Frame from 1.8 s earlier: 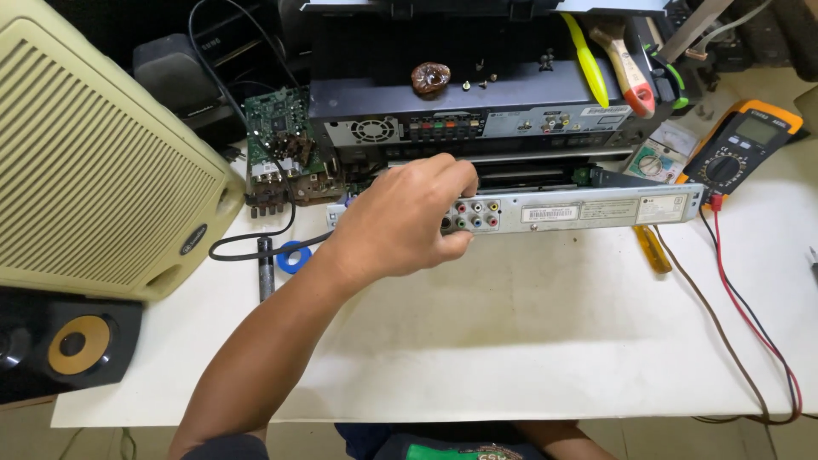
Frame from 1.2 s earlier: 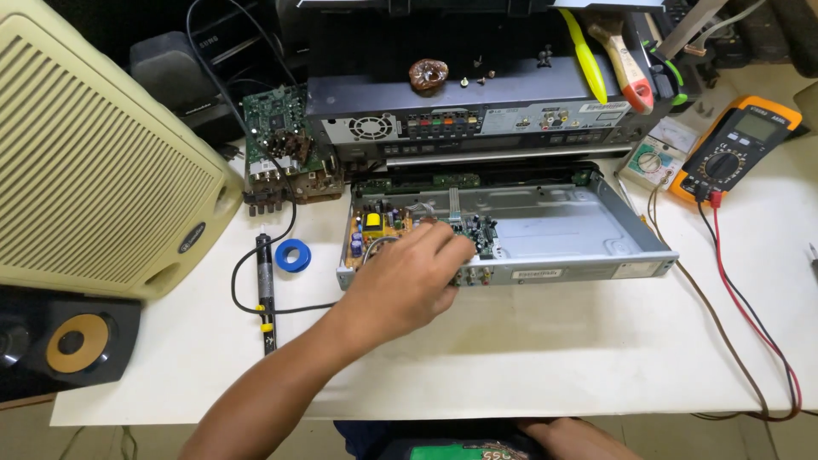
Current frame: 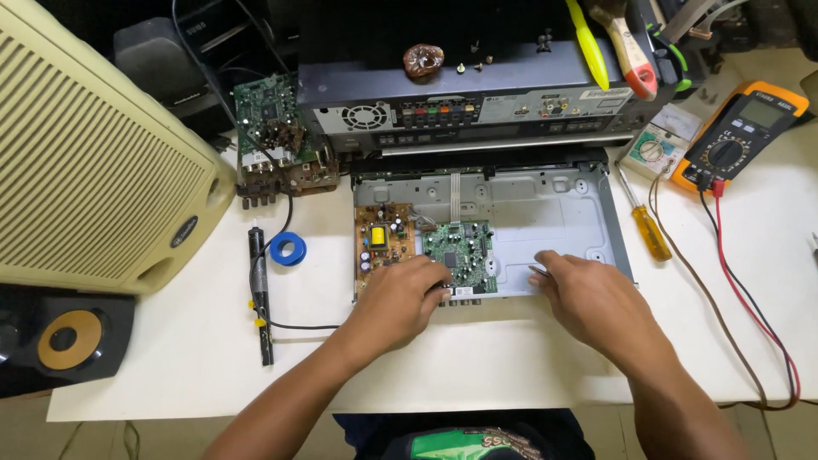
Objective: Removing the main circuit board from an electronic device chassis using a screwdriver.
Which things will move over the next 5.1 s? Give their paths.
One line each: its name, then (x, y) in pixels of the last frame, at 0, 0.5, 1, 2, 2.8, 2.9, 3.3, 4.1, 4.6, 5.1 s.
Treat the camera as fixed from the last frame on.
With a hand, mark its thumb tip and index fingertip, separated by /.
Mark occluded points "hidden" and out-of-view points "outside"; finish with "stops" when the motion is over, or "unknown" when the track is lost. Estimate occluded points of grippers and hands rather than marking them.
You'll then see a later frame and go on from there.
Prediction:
green main circuit board with RCA jacks: (458, 257) (457, 257) (457, 254) (479, 243) (475, 246) (474, 249) (468, 247) (462, 255) stops
orange and black handled screwdriver: (552, 276) (508, 214) (529, 231) (537, 230) (535, 230) (533, 230) (511, 212) (496, 216) hidden hidden
left hand: (443, 290)/(447, 281) (444, 284)/(443, 273) (441, 284)/(439, 267) (445, 277)/(450, 242) (414, 218)/(433, 209) (419, 221)/(435, 212) (432, 223)/(440, 214) (435, 224)/(443, 210) (439, 226)/(439, 224) (436, 223)/(439, 226)
right hand: (540, 281)/(541, 264) (494, 221)/(495, 223) (487, 226)/(487, 221) (497, 203)/(484, 212) (496, 204)/(480, 201) (494, 203)/(479, 199) (488, 208)/(479, 194) (479, 222)/(477, 214) (467, 221)/(466, 216) (464, 220)/(465, 219)

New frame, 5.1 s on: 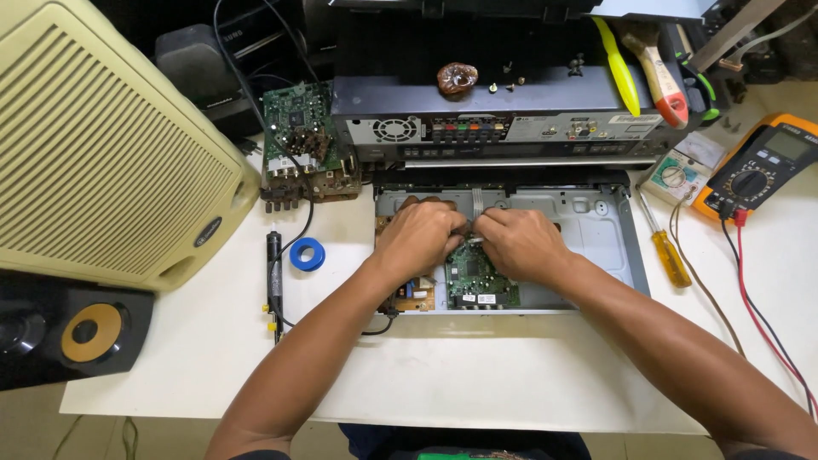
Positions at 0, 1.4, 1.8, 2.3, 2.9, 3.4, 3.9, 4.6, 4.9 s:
white flat ribbon cable: (477, 207) (508, 191) (487, 202) stops
left hand: (455, 238)/(458, 240) (448, 236)/(460, 223) (447, 234)/(450, 228) (447, 229)/(446, 228) (450, 234)/(452, 231) (438, 234)/(445, 234) (437, 234)/(451, 234) (437, 234)/(453, 230) (438, 241)/(449, 229)
right hand: (484, 235)/(484, 234) (534, 197)/(535, 189) (520, 216)/(528, 213) (473, 237)/(469, 228) (465, 242)/(471, 239) (461, 246)/(469, 242) (462, 248)/(474, 245) (462, 247)/(475, 247) (468, 241)/(476, 244)

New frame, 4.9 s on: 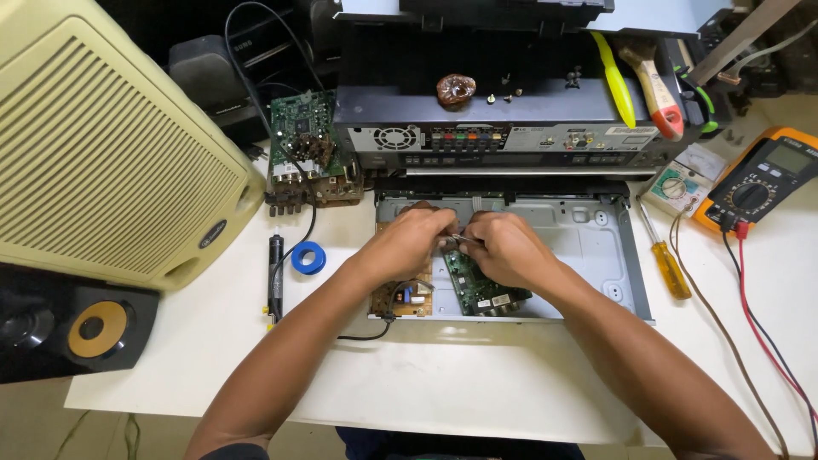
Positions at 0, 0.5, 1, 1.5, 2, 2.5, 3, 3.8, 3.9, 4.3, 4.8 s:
silver metal device chassis: (511, 253) (511, 253) (511, 253) (511, 253) (511, 253) (511, 253) (511, 253) (508, 254) (511, 259) (515, 286) (517, 286)
green main circuit board with RCA jacks: (483, 277) (483, 279) (485, 279) (487, 279) (484, 280) (482, 275) (465, 275) (430, 278) (431, 281) (418, 306) (413, 306)
orange and black handled screwdriver: (486, 245) (480, 235) hidden hidden hidden hidden hidden (579, 324) (580, 333) (579, 367) (538, 331)
left hand: (436, 246)/(447, 235) (434, 246)/(449, 222) (441, 248)/(446, 220) (437, 250)/(446, 220) (423, 236)/(427, 199) (441, 263)/(432, 233) (428, 242)/(424, 226) (469, 313)/(416, 245) (469, 318)/(419, 249) (452, 350)/(421, 274) (429, 353)/(400, 267)
right hand: (466, 247)/(474, 250) (467, 242)/(469, 242) (466, 240)/(464, 236) (465, 247)/(457, 232) (455, 249)/(456, 235) (454, 241)/(461, 236) (440, 245)/(429, 224) (518, 330)/(528, 324) (519, 336)/(529, 338) (538, 365)/(530, 371) (502, 321)/(493, 301)

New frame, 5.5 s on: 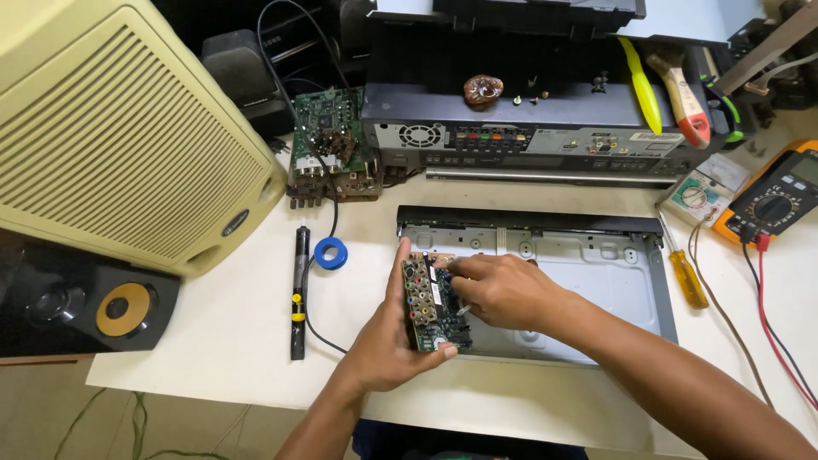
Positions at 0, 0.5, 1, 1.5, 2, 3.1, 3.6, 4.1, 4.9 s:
orange and black handled screwdriver: (498, 284) (500, 283) (499, 275) (489, 273) (492, 276) (499, 274) (494, 278) (482, 277) (480, 268)
left hand: (456, 348)/(402, 237) (449, 341)/(403, 236) (450, 347)/(406, 238) (465, 366)/(433, 255) (466, 363)/(438, 268) (468, 361)/(433, 266) (465, 359)/(436, 263) (464, 362)/(437, 270) (459, 356)/(438, 273)
right hand: (470, 295)/(468, 289) (460, 289)/(468, 284) (466, 287)/(455, 269) (454, 279)/(454, 269) (456, 288)/(454, 277) (462, 287)/(455, 270) (464, 280)/(457, 273) (449, 292)/(458, 280) (449, 286)/(451, 278)

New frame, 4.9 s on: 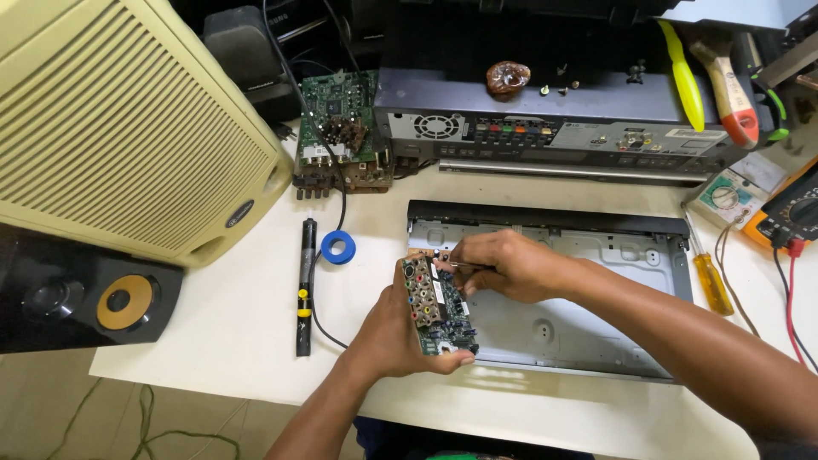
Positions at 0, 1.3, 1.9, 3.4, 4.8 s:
orange and black handled screwdriver: (493, 268) (484, 265) (489, 278) (481, 262) (563, 258)
left hand: (470, 361)/(449, 273) (448, 356)/(433, 257) (454, 357)/(437, 259) (457, 361)/(442, 264) (465, 370)/(449, 265)
right hand: (460, 286)/(462, 277) (456, 283)/(470, 275) (458, 283)/(460, 267) (464, 285)/(467, 270) (537, 264)/(528, 244)

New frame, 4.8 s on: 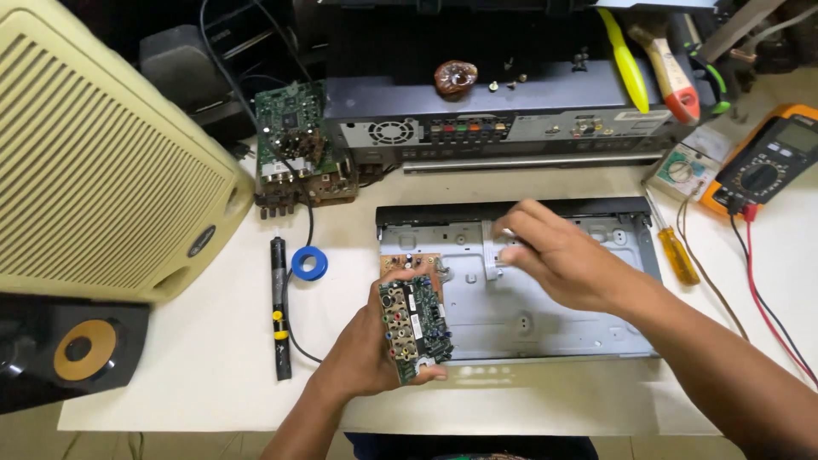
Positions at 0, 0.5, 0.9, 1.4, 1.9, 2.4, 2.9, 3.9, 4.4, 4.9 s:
orange and black handled screwdriver: (532, 248) (698, 311) (685, 302) (685, 302) (685, 302) (685, 302) (685, 302) (700, 298) (714, 301) (714, 301)
stubby black screwdriver: hidden hidden hidden (709, 74) (739, 105) (724, 250) stops
green and black pliers: (713, 83) (713, 83) (713, 83) (713, 83) (713, 83) (713, 83) (713, 83) (713, 83) (718, 75) (738, 94)
left hand: (446, 373)/(419, 269) (463, 377)/(430, 273) (463, 377)/(430, 273) (467, 377)/(432, 272) (465, 377)/(429, 272) (464, 379)/(429, 273) (464, 379)/(427, 274) (463, 379)/(425, 274) (465, 378)/(428, 271) (443, 363)/(427, 269)
right hand: (507, 257)/(498, 237) (680, 253)/(680, 244) (692, 221)/(695, 221) (705, 101)/(717, 61) (718, 144)/(736, 102) (715, 272)/(716, 248) (726, 274)/(718, 253) (700, 322)/(714, 304) (743, 87)/(748, 74) (786, 119)/(783, 103)

